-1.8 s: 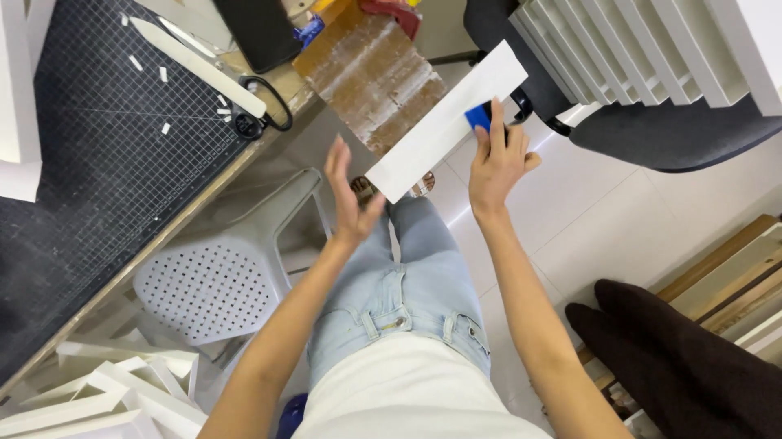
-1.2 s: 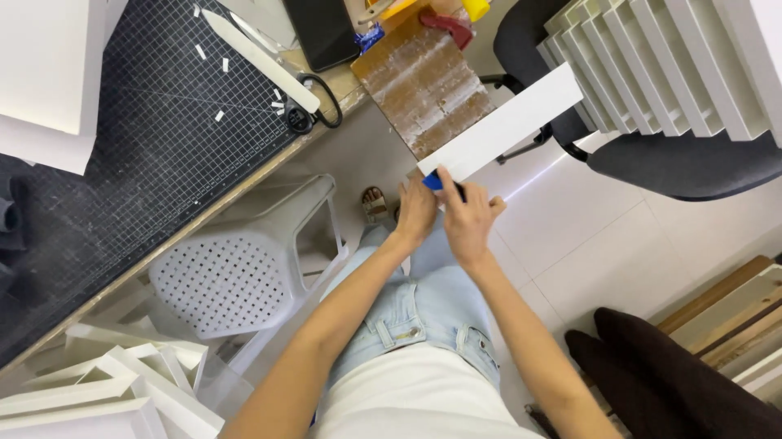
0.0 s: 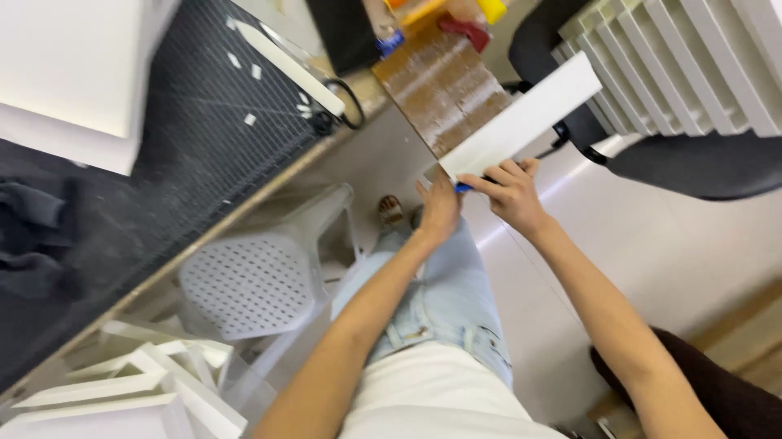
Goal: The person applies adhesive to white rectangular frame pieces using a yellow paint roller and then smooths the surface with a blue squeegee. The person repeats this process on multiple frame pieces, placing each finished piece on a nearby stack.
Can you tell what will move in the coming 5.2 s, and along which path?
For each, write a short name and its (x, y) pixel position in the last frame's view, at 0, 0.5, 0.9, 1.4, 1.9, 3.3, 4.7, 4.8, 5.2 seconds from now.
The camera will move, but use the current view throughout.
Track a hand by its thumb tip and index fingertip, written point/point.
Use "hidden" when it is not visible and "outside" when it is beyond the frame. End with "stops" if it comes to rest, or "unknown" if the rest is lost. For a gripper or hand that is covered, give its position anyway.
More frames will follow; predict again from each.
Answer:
white cardboard box tray: (520, 118) (517, 145) (530, 177) (501, 172) (503, 151) (517, 155) (522, 152) (523, 150) (514, 148)
blue squeegee: (470, 185) (544, 203) (533, 191) (520, 176) (514, 178) (472, 219) (613, 95) (602, 98) (560, 122)
left hand: (464, 191)/(442, 161) (451, 224)/(464, 220) (616, 81)/(611, 44) (586, 94)/(569, 76) (515, 158)/(485, 155) (533, 199)/(557, 179) (501, 159)/(524, 132) (502, 156)/(526, 129) (492, 151)/(518, 128)
right hand: (477, 181)/(462, 179) (553, 200)/(570, 175) unknown

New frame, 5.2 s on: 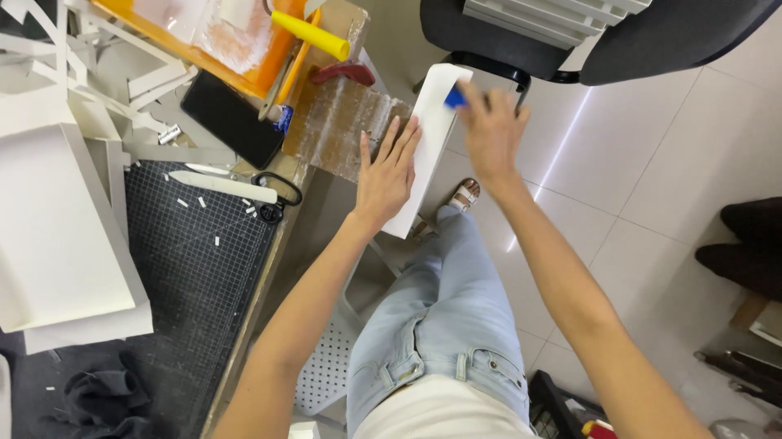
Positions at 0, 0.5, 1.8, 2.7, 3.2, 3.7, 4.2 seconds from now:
white cardboard box tray: (424, 149) (417, 147) (425, 124) (427, 117) (421, 132) (430, 120) (432, 122)
blue squeegee: (458, 98) (448, 114) (409, 171) (402, 199) (415, 113) (406, 169) (452, 95)
left hand: (412, 159)/(422, 127) (416, 245)/(418, 211) (420, 206)/(369, 171) (419, 203)/(382, 169) (414, 189)/(371, 192) (421, 176)/(371, 181) (435, 187)/(384, 175)
right hand: (460, 107)/(459, 82) (446, 127)/(453, 98) (420, 175)/(408, 162) (405, 198)/(394, 198) (419, 98)/(399, 113) (411, 170)/(386, 171) (462, 103)/(449, 72)

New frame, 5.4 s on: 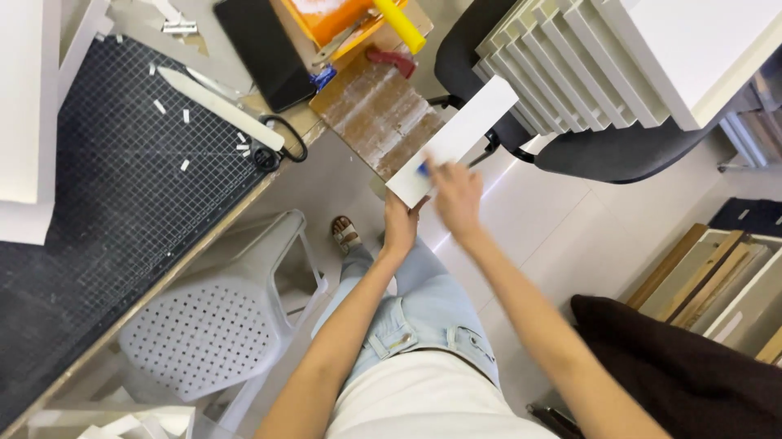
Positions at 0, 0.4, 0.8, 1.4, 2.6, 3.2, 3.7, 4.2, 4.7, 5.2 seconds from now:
white cardboard box tray: (452, 141) (448, 135) (402, 186) (401, 189) (396, 188) (395, 191) (394, 190) (453, 192) (421, 195) (443, 196)
blue squeegee: (426, 169) (437, 155) (413, 185) (425, 163) (453, 147) (446, 180) (461, 142) (434, 184) (461, 153) (468, 121)
left hand: (425, 195)/(395, 171) (433, 198)/(409, 180) (384, 235)/(367, 240) (381, 241)/(362, 240) (378, 244)/(357, 230) (380, 247)/(357, 226) (378, 249)/(355, 229) (452, 193)/(445, 177) (460, 165)/(468, 134) (465, 131)/(471, 100)
right hand: (443, 180)/(427, 160) (453, 165)/(438, 150) (423, 200)/(409, 179) (434, 175)/(425, 152) (466, 167)/(459, 145) (449, 188)/(437, 161) (456, 156)/(452, 131) (428, 217)/(431, 196) (424, 186)/(446, 160) (436, 187)/(469, 160)

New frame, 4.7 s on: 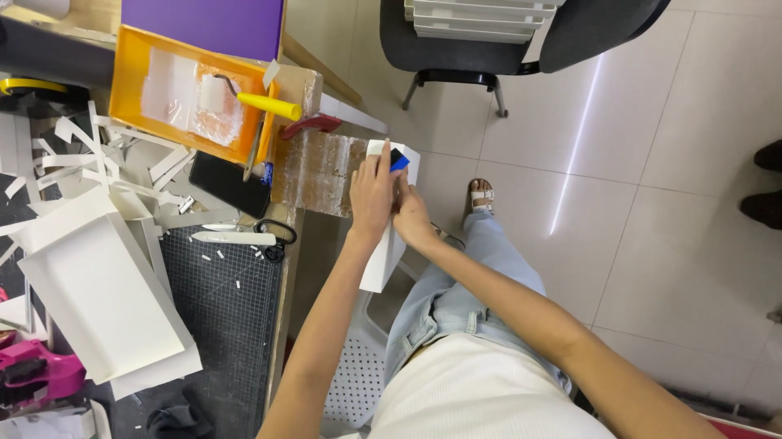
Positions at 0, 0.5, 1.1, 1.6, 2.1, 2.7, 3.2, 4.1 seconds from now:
white cardboard box tray: (389, 217) (395, 213) (398, 206) (396, 208) (384, 211) (379, 214) (388, 157) (391, 153)
blue squeegee: (396, 162) (380, 134) (383, 152) (375, 160) (357, 236) (376, 176) (370, 184) (442, 183)
left hand: (403, 171)/(389, 144) (386, 142)/(367, 117) (392, 157)/(370, 135) (381, 166)/(361, 144) (363, 241)/(344, 220) (398, 253)/(365, 261) (401, 205)/(369, 213) (407, 173)/(419, 141)
right hand: (391, 205)/(399, 168) (394, 204)/(408, 162) (389, 214)/(408, 161) (389, 206)/(407, 162) (392, 199)/(406, 161) (378, 186)/(353, 166) (375, 190)/(354, 188) (432, 183)/(446, 175)

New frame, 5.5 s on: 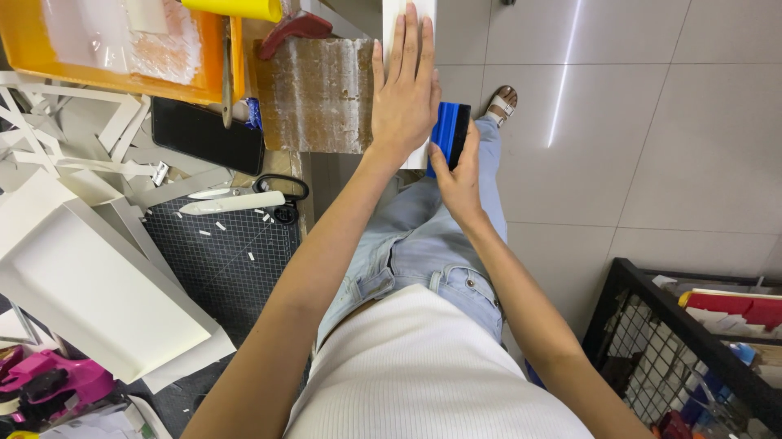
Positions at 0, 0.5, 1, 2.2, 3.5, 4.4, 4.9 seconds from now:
white cardboard box tray: (409, 73) (408, 76) (412, 31) (420, 19) (416, 24) (409, 63) (410, 50)
blue squeegee: (448, 137) (446, 134) outside outside (422, 86) (433, 80) (419, 148)
left hand: (429, 71)/(427, 22) (428, 64)/(421, 23) (435, 84)/(423, 38) (432, 80)/(427, 30) (434, 101)/(385, 41) (429, 156)/(364, 141) (432, 151)/(377, 137)
right hand: (435, 143)/(459, 111) (433, 140)/(455, 108) outside outside (437, 90)/(412, 73) (439, 82)/(417, 60) (423, 150)/(399, 146)

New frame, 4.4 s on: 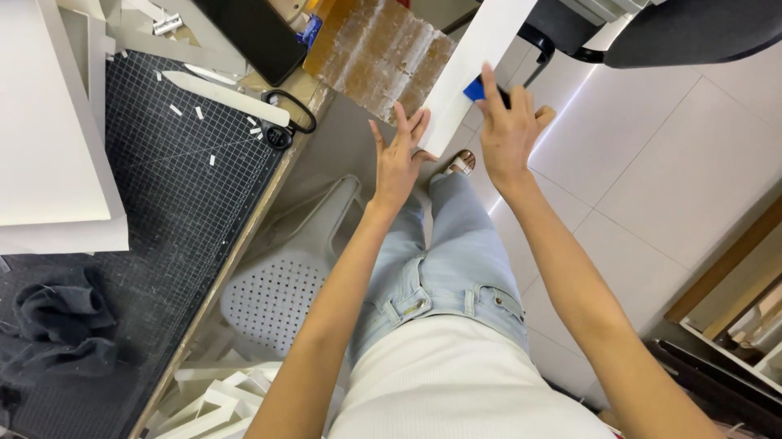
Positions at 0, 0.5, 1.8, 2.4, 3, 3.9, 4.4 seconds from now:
white cardboard box tray: (474, 67) (479, 59) (481, 59) (423, 138) (426, 142) (505, 190) (349, 372)
blue squeegee: (484, 91) (442, 139) (444, 140) (452, 102) (453, 126) (585, 187) (524, 288)
left hand: (440, 153)/(404, 105) (442, 152)/(414, 110) (450, 147)/(415, 119) (405, 203)/(383, 207) (410, 206)/(393, 215) (457, 264)/(458, 251) (412, 419)/outside
right hand: (486, 96)/(483, 68) (443, 143)/(427, 128) (457, 147)/(434, 128) (461, 113)/(455, 101) (463, 135)/(450, 116) (578, 166)/(572, 178) (498, 307)/(458, 291)

